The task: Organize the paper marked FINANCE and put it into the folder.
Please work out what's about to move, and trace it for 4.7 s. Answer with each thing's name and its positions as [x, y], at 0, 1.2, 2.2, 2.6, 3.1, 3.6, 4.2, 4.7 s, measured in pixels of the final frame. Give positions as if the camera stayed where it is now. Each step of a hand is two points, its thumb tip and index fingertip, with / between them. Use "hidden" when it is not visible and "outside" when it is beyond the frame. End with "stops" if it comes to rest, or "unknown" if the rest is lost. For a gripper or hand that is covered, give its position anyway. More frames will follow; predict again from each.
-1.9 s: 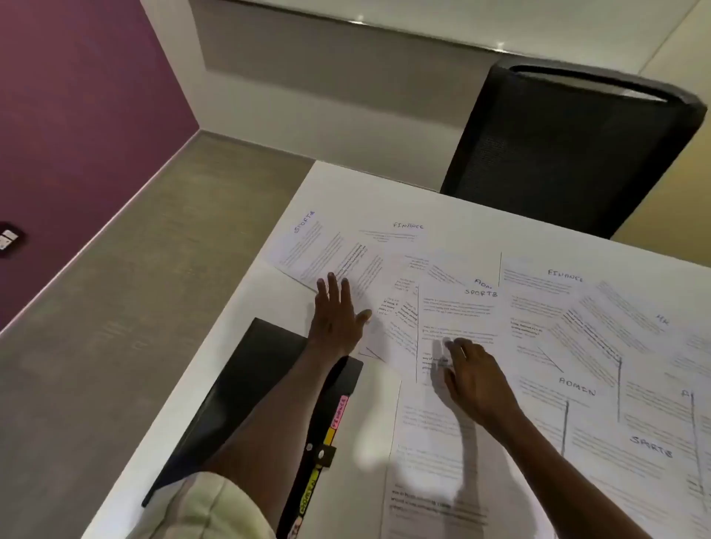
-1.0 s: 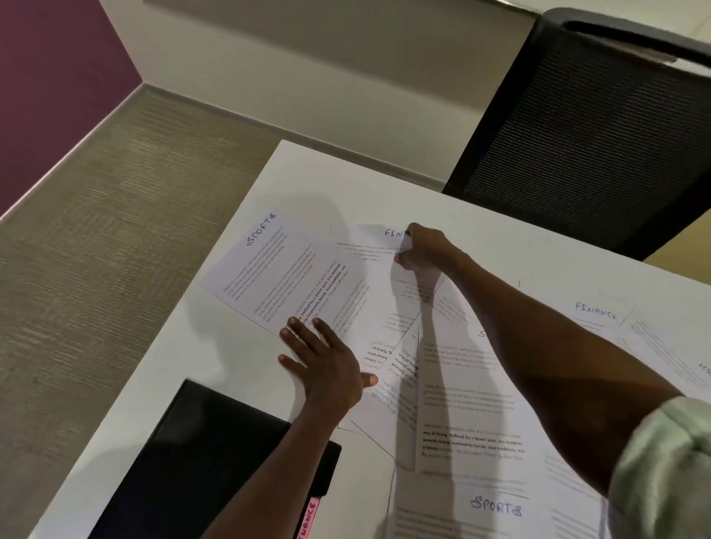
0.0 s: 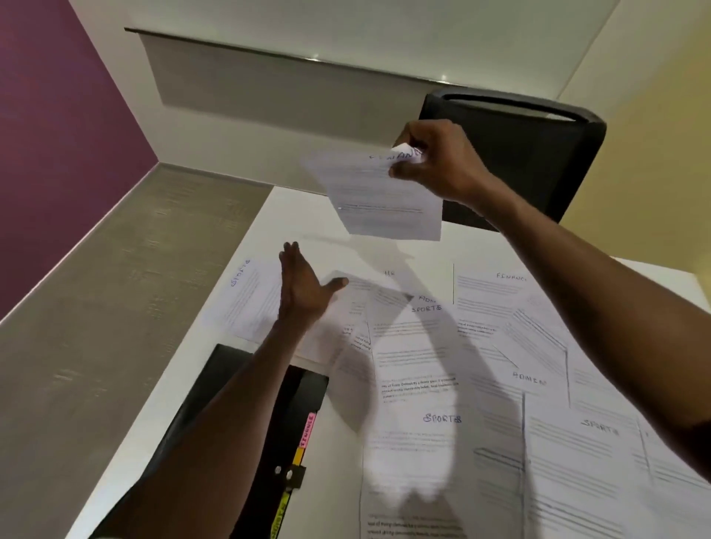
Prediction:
white sheet marked FINANCE: [380, 194] [450, 410] [433, 359] [421, 343] [414, 277] hidden hidden hidden
white sheet marked FINANCE: [487, 302] [487, 302] [475, 309] [493, 289] [582, 280] [656, 337] [647, 440] [629, 422]
left hand: [347, 277]/[292, 244] [410, 400]/[403, 383] [407, 350]/[401, 356] [398, 345]/[396, 348] [390, 284]/[387, 289] [525, 339]/[550, 342] [622, 409]/[617, 402] [628, 466]/[612, 435]
right hand: [392, 171]/[404, 162] [481, 404]/[487, 408] [507, 294]/[512, 280] [529, 255]/[531, 256] [627, 229]/[616, 220] outside outside outside

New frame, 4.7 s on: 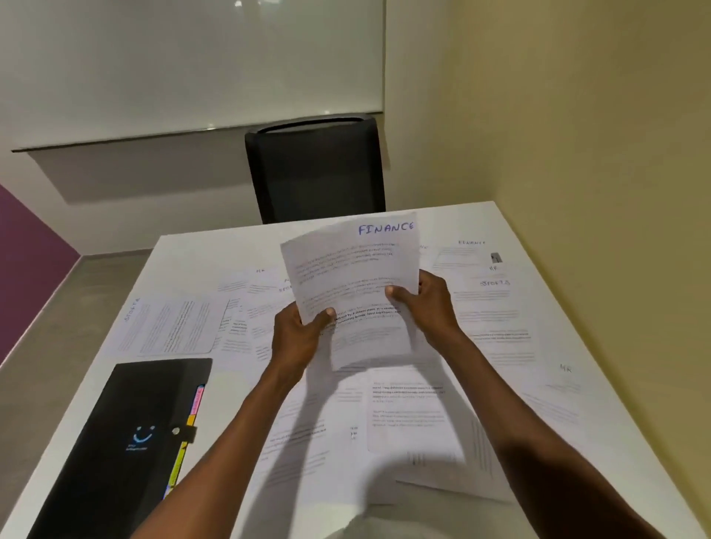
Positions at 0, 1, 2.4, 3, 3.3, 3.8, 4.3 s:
white sheet marked FINANCE: [355, 291] [368, 319] [380, 250] [377, 236] [363, 209] [358, 166] hidden
white sheet marked FINANCE: [461, 256] [461, 256] [455, 261] [490, 213] [498, 160] [453, 198] [434, 314]
left hand: [333, 309]/[326, 297] [349, 327]/[346, 321] [364, 268]/[359, 261] [359, 254]/[356, 248] [346, 223]/[346, 220] [386, 209]/[393, 200] [390, 304]/[407, 303]
right hand: [389, 288]/[392, 273] [405, 344]/[410, 332] [463, 262]/[477, 243] [505, 206]/[507, 200] [509, 160]/[514, 142] [464, 164]/[466, 127] [438, 239]/[489, 193]

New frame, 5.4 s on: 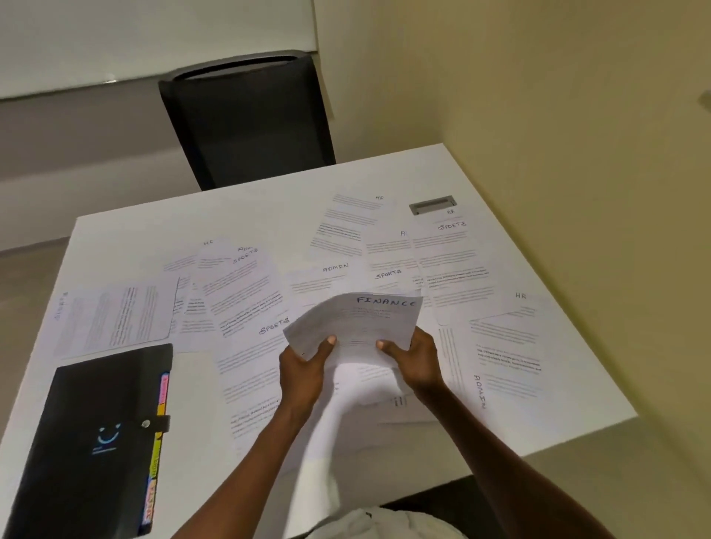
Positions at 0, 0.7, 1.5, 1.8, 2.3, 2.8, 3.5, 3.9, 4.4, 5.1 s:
white sheet marked FINANCE: [355, 328] [343, 290] [304, 293] [274, 304] [287, 307] [301, 292] [303, 297] [302, 303] [305, 302] [315, 304]
white sheet marked HR: [507, 350] [507, 350] [507, 350] [507, 350] [507, 350] [507, 350] [520, 334] [542, 336] [556, 343] [556, 343]
left hand: [334, 338]/[319, 326] [328, 298]/[322, 289] [303, 317]/[291, 307] [278, 328]/[262, 317] [291, 326]/[270, 317] [303, 313]/[287, 303] [306, 320]/[293, 308] [306, 326]/[293, 312] [306, 322]/[293, 310] [317, 324]/[304, 314]
right hand: [380, 341]/[385, 320] [398, 333]/[400, 318] [497, 353]/[523, 326] [453, 358]/[482, 345] [467, 339]/[461, 331] [464, 350]/[457, 344] [494, 329]/[493, 334] [528, 358]/[533, 352] [483, 364]/[492, 342] [502, 349]/[501, 350]

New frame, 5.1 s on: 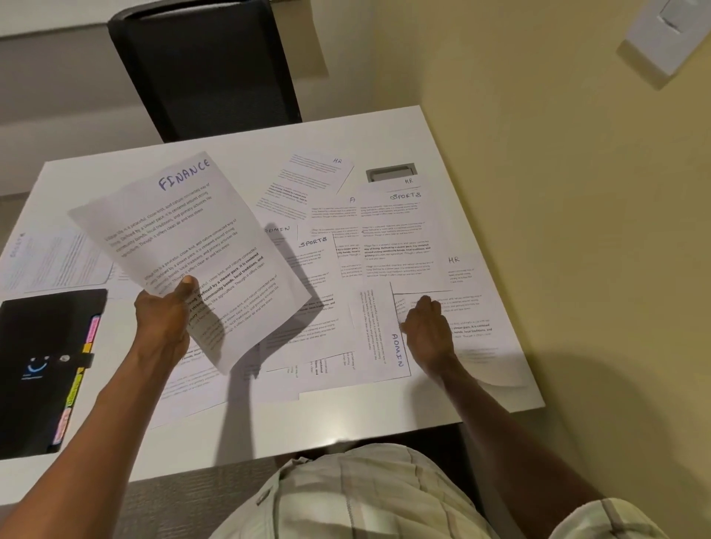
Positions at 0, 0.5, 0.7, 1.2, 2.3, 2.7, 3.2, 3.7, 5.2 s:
white sheet marked FINANCE: [197, 258] [195, 248] [192, 244] [175, 248] [122, 299] [135, 293] [133, 294] [74, 331] hidden
white sheet marked FINANCE: [409, 311] [460, 306] [462, 285] [360, 258] [319, 308] [301, 282] [41, 262] outside [3, 336]
left hand: [197, 279]/[184, 267] [194, 269]/[182, 256] [193, 264]/[180, 253] [175, 268]/[159, 257] [121, 321]/[108, 309] [126, 309]/[116, 300] [113, 295]/[115, 287] [97, 306]/[114, 292] [134, 337]/[127, 328]
right hand: [412, 324]/[414, 326] [462, 277]/[467, 278] [466, 237]/[476, 249] [330, 278]/[330, 278] [376, 294]/[379, 287] [387, 273]/[387, 275] [277, 259]/[273, 258] [181, 309]/[197, 304] [190, 340]/[192, 319]

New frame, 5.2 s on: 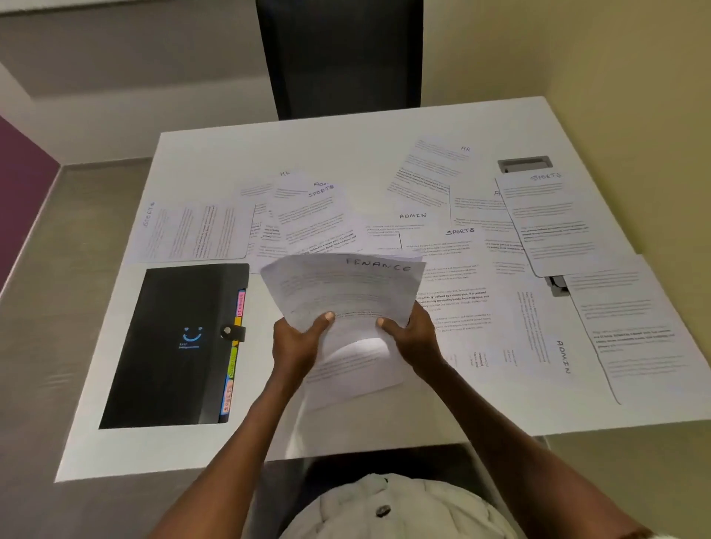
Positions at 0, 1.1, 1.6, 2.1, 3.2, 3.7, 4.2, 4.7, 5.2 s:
white sheet marked FINANCE: [347, 306] [182, 265] [192, 253] [196, 250] [318, 259] hidden hidden hidden hidden
white sheet marked FINANCE: hidden [381, 327] [382, 347] [396, 348] [458, 240] [419, 289] [417, 243] [417, 299] [413, 293]
left hand: [330, 316]/[318, 306] [189, 297]/[162, 289] [200, 289]/[173, 275] [201, 286]/[182, 275] [310, 264]/[297, 251] [376, 275]/[381, 280] [391, 253]/[378, 234] [400, 296]/[383, 277] [394, 303]/[379, 282]
right hand: [381, 323]/[386, 301] [328, 375]/[355, 337] [370, 359]/[421, 332] [433, 328]/[438, 331] [509, 271]/[511, 258] [449, 291]/[447, 268] [458, 264]/[471, 236] [443, 306]/[452, 284] [441, 313]/[451, 295]

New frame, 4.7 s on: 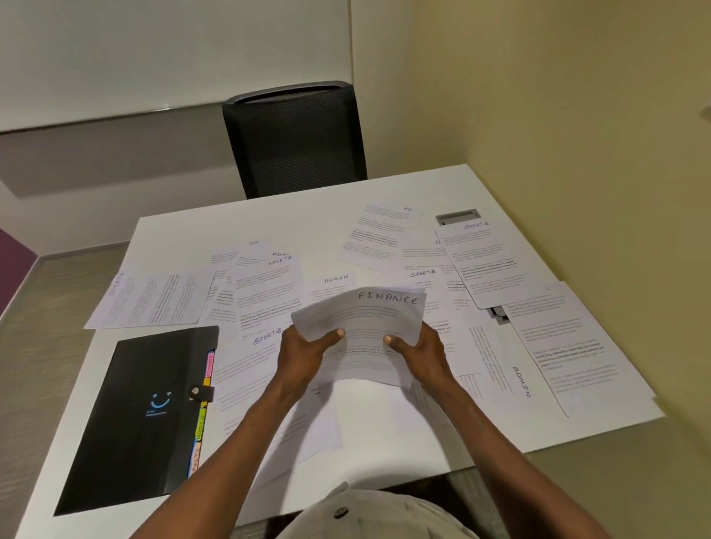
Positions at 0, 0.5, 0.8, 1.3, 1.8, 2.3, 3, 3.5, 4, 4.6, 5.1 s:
white sheet marked FINANCE: [362, 333] [360, 329] [354, 327] [290, 292] [256, 334] [265, 341] [299, 330] [287, 346] [282, 349] [213, 310] [136, 353]
black folder with colored tabs: [144, 411] [144, 411] [144, 411] [144, 411] [144, 411] [144, 411] [144, 411] [144, 411] [35, 411] outside outside
left hand: [345, 332]/[330, 317] [343, 339]/[328, 322] [336, 335]/[328, 326] [269, 304]/[264, 291] [233, 342]/[219, 323] [239, 356]/[229, 339] [161, 393]/[151, 387] [204, 416]/[160, 384] [198, 422]/[168, 393] [134, 388]/[133, 386] [123, 378]/[114, 355]
right hand: [385, 337]/[393, 318] [386, 345]/[393, 328] [381, 348]/[387, 331] [324, 303]/[331, 283] [280, 344]/[289, 324] [281, 359]/[294, 339] [310, 347]/[330, 329] [302, 362]/[316, 344] [296, 363]/[313, 342] [230, 325]/[242, 309] [155, 348]/[161, 332]

